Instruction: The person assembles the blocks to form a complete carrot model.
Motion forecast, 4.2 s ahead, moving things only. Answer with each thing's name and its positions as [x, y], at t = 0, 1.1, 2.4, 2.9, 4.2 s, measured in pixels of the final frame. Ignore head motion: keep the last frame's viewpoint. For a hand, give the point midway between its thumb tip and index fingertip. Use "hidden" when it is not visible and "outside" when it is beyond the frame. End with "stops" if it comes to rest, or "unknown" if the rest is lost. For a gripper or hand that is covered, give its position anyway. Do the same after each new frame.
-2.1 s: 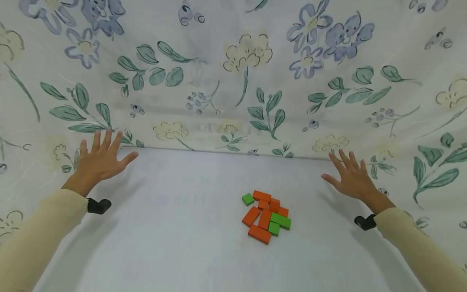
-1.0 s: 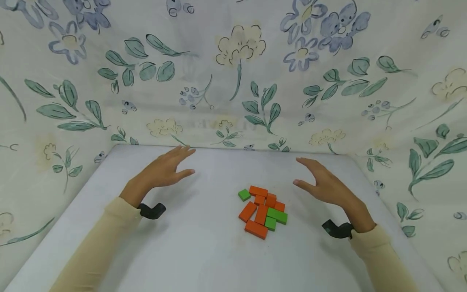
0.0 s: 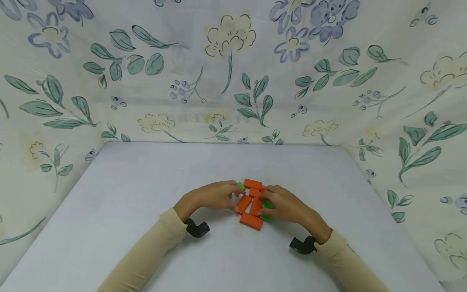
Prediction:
long orange block: [243, 204] [223, 193] [209, 189] stops
long orange block: [256, 207] [256, 207] [256, 207] [256, 207] [220, 190]
left hand: [237, 203] [219, 195] [204, 189] stops
right hand: [254, 208] [253, 209] [253, 208] [252, 208] [214, 191]

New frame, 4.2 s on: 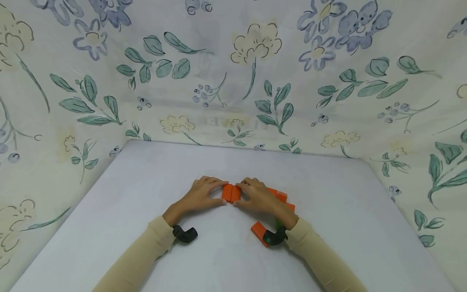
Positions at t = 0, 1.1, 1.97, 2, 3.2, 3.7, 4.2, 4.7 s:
long orange block: [260, 233] [260, 233] [260, 233] [260, 233] [255, 213] [244, 193] stops
right hand: [230, 195] [231, 193] [255, 219] [257, 222] [251, 214] [240, 192] stops

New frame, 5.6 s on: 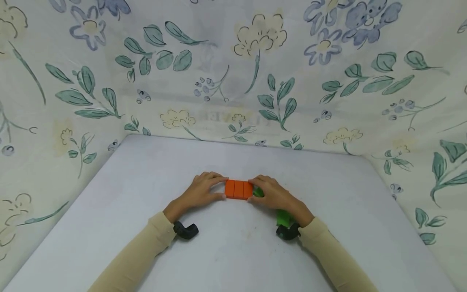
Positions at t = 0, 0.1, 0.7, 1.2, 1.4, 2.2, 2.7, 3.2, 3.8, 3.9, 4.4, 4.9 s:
small orange square block: hidden hidden [270, 197] [270, 197] [270, 198] [271, 203] [270, 203] [266, 198] [251, 198] [248, 198] [239, 200] [236, 200]
right hand: [243, 191] [243, 191] [260, 182] [266, 199] [266, 200] [267, 204] [267, 205] [265, 200] [249, 200] [246, 200] [236, 201] [232, 202]

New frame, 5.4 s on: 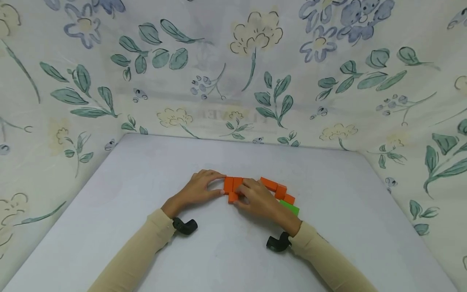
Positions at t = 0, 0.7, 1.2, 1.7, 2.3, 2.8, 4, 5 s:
small orange square block: [289, 199] [289, 199] [289, 199] [289, 199] [290, 199] [291, 199] [293, 200] [288, 186]
right hand: [230, 199] [230, 200] [230, 200] [230, 200] [267, 197] [286, 201] [291, 201] [288, 189]

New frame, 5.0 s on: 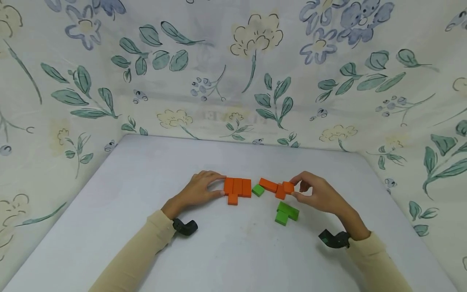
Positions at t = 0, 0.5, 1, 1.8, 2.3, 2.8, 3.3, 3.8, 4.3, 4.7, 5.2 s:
small orange square block: [288, 187] [270, 189] [255, 189] [244, 199] stops
right hand: [288, 190] [268, 191] [253, 192] [243, 200] [241, 201] [240, 201] [240, 201] [252, 189] [271, 184] [267, 188] [267, 188]

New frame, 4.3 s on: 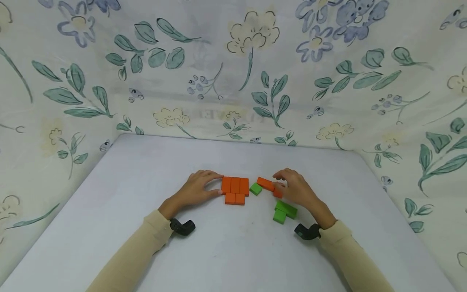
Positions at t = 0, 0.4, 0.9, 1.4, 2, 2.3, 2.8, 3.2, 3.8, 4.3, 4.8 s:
long orange block: [266, 184] [266, 184] [266, 184] [266, 180] [259, 182] [249, 192] [237, 205] stops
right hand: [268, 182] [265, 186] [264, 186] [265, 183] [258, 184] [248, 195] [237, 206] stops

